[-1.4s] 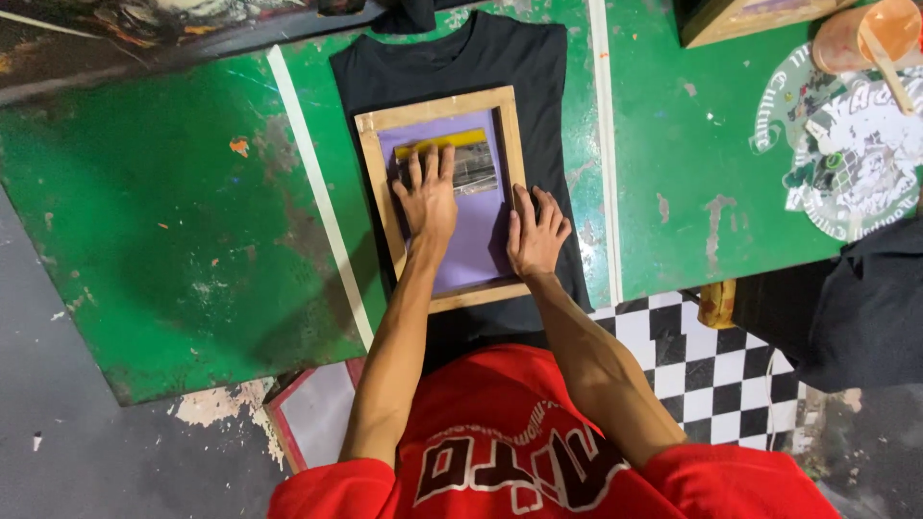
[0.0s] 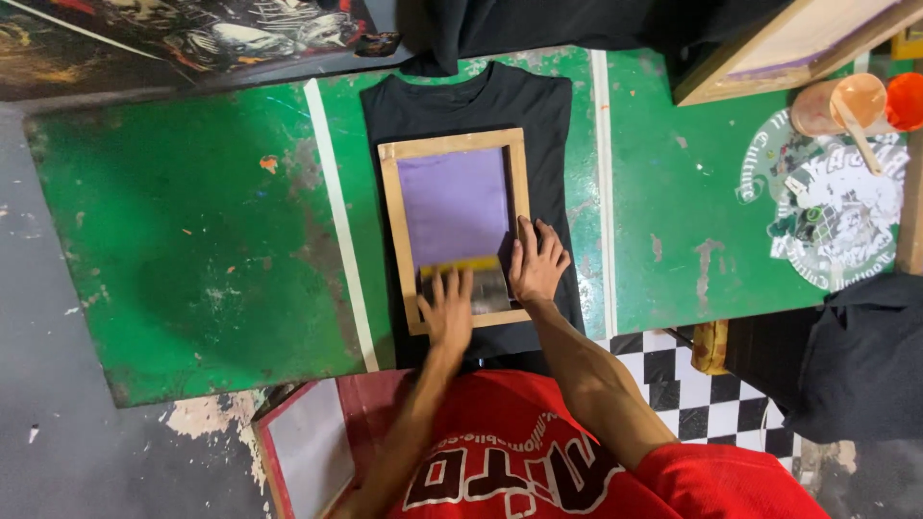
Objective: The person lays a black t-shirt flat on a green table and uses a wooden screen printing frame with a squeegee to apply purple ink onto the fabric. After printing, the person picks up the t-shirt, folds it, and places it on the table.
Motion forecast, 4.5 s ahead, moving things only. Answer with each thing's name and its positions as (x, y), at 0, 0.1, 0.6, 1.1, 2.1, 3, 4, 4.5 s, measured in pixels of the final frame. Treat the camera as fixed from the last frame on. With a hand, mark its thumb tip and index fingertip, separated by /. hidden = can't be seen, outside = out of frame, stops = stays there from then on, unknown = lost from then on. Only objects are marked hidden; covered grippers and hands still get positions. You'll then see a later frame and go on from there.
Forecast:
squeegee with yellow blade: (463, 287) (465, 314) (448, 191) (447, 206) (450, 188) (453, 194) stops
left hand: (462, 307)/(470, 268) (461, 332)/(471, 293) (447, 221)/(454, 180) (447, 234)/(455, 196) (445, 220)/(456, 173) (436, 321)/(419, 304) (420, 330)/(419, 304) (420, 332)/(420, 303)
right hand: (516, 243)/(521, 218) (515, 243)/(520, 217) (515, 244)/(520, 220) (512, 248)/(518, 223) (511, 245)/(517, 221) (511, 321)/(513, 296) (525, 324)/(530, 296) (526, 328)/(529, 302)

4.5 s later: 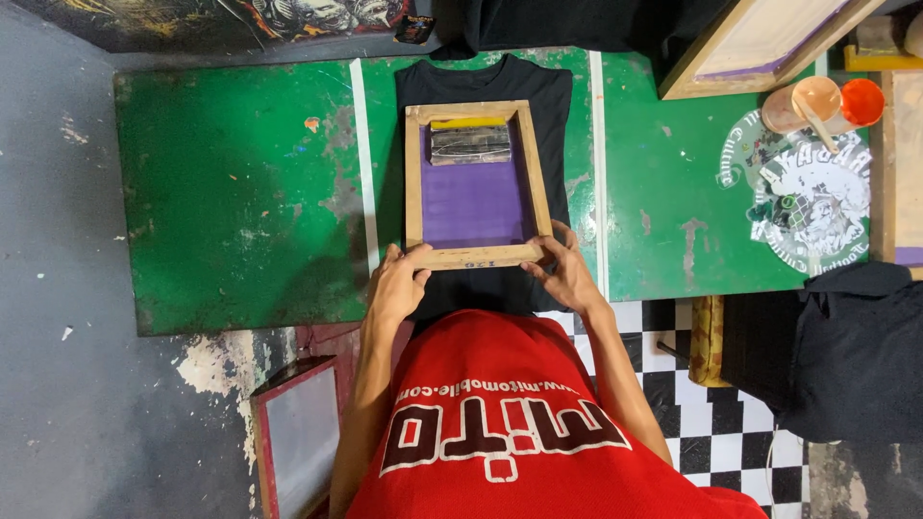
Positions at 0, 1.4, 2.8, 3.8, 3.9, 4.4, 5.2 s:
squeegee with yellow blade: (470, 141) (470, 141) (461, 198) (458, 228) (457, 194) (460, 181) (461, 164)
wooden screen printing frame with purple mesh: (475, 182) (468, 196) (465, 202) stops
left hand: (428, 271)/(430, 247) (459, 215)/(460, 181) (462, 241)/(471, 199) (460, 268)/(467, 228) (460, 234)/(466, 193) (459, 211)/(467, 174) (457, 193)/(467, 158)
right hand: (524, 268)/(528, 245) (511, 206)/(528, 188) (514, 213)/(518, 188) stops

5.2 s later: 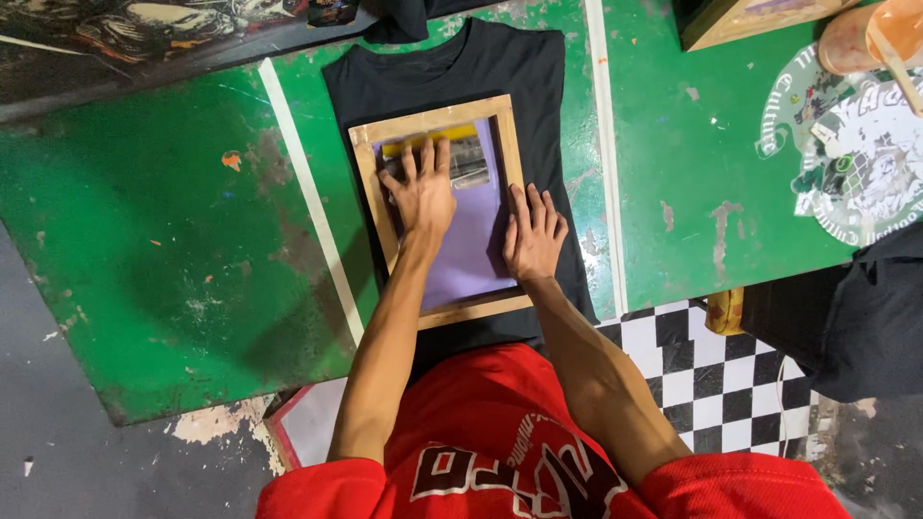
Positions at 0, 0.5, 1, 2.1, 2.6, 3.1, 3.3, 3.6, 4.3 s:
squeegee with yellow blade: (437, 160) (455, 281) (432, 181) (440, 167) stops
wooden screen printing frame with purple mesh: (443, 212) (444, 212) (441, 211) (444, 214) (444, 209) (444, 203) (452, 208) (453, 217) (451, 230)
left hand: (437, 188)/(443, 140) (458, 299)/(465, 258) (441, 210)/(443, 159) (444, 197)/(448, 147) (448, 253)/(429, 209) (440, 307)/(418, 290) (436, 313)/(426, 297) (434, 322)/(418, 302) (426, 333)/(409, 307)
right hand: (511, 217)/(514, 186) (510, 216)/(513, 184) (509, 217)/(512, 184) (511, 217)/(512, 185) (508, 209)/(510, 178) (505, 314)/(510, 273) (522, 302)/(520, 279) (527, 313)/(524, 288) (527, 326)/(523, 296)

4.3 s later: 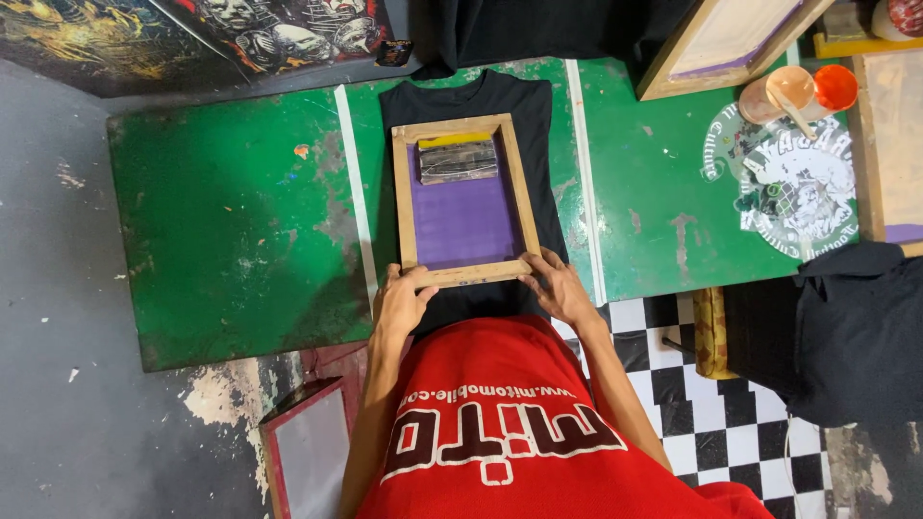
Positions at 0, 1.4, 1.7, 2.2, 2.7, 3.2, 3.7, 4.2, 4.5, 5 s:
squeegee with yellow blade: (457, 157) (457, 157) (456, 165) (456, 171) (459, 256) (453, 177) (459, 222) (457, 196) (452, 171) (460, 273)
left hand: (436, 289)/(425, 271) (443, 279)/(434, 251) (450, 209)/(459, 163) (457, 207)/(457, 165) (460, 276)/(463, 243) (453, 207)/(454, 171) (456, 248)/(458, 214) (455, 226)/(457, 187) (448, 200)/(451, 166) (462, 298)/(461, 263)
right hand: (519, 278)/(517, 257) (500, 267)/(515, 241) (505, 223)/(511, 201) stops

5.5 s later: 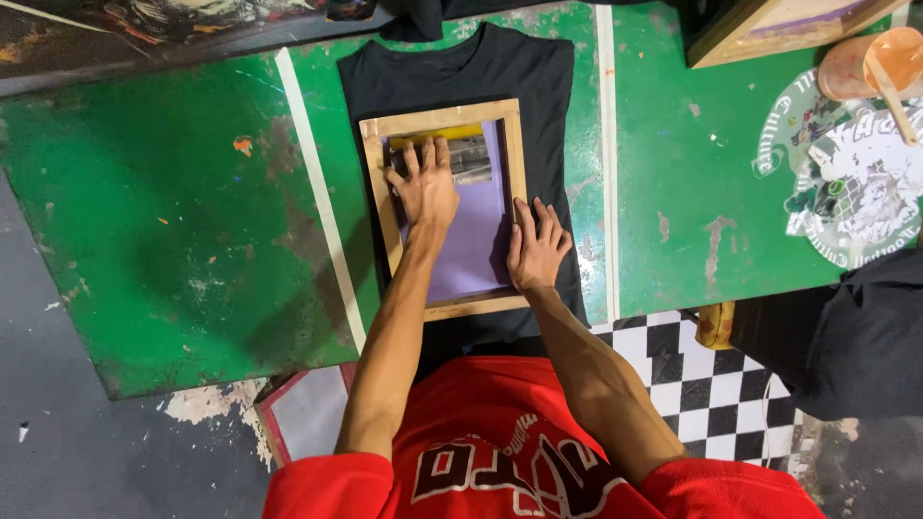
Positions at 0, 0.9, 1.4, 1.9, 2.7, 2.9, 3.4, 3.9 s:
squeegee with yellow blade: (440, 156) (447, 194) (457, 255) (455, 202) (440, 160) stops
wooden screen printing frame with purple mesh: (448, 211) (447, 214) (452, 216) (453, 218) (450, 205) (454, 205) (450, 220) (450, 231)
left hand: (441, 186)/(441, 145) (450, 224)/(447, 177) (457, 269)/(455, 228) (459, 234)/(452, 186) (455, 302)/(418, 273) (440, 308)/(403, 279) (425, 327)/(411, 302) (417, 332)/(403, 303)
right hand: (515, 230)/(517, 203) (512, 230)/(515, 203) (515, 231)/(518, 204) (517, 234)/(520, 208) (514, 225)/(517, 198) (502, 253)/(512, 216) (518, 317)/(518, 291) (523, 326)/(522, 296)

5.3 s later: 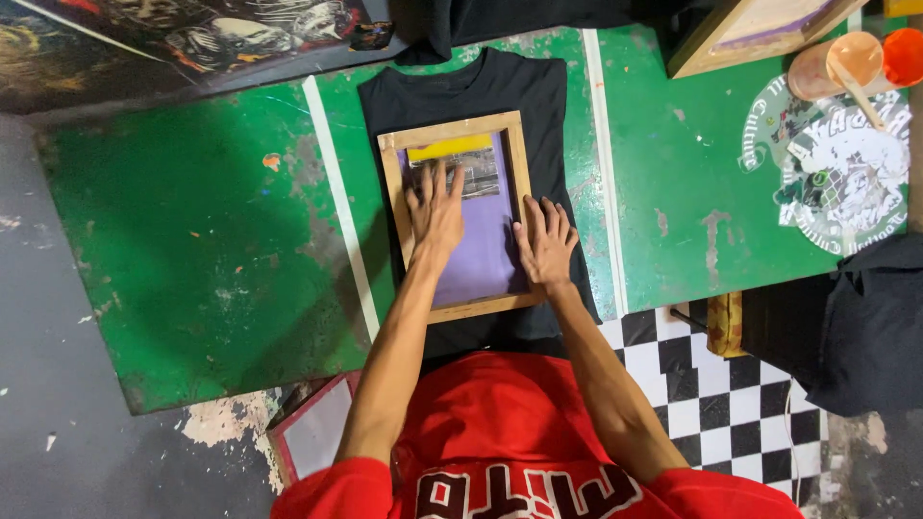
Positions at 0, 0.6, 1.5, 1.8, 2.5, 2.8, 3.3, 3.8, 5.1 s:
squeegee with yellow blade: (453, 167) (452, 169) (465, 277) (454, 165) (469, 289) (455, 189) (464, 261) (458, 205) (454, 170)
left hand: (457, 222)/(459, 174) (461, 201)/(462, 152) (471, 298)/(474, 251) (464, 203)/(465, 155) (474, 314)/(477, 266) (462, 219)/(466, 175) (471, 288)/(475, 241) (467, 237)/(469, 190) (459, 206)/(465, 158)

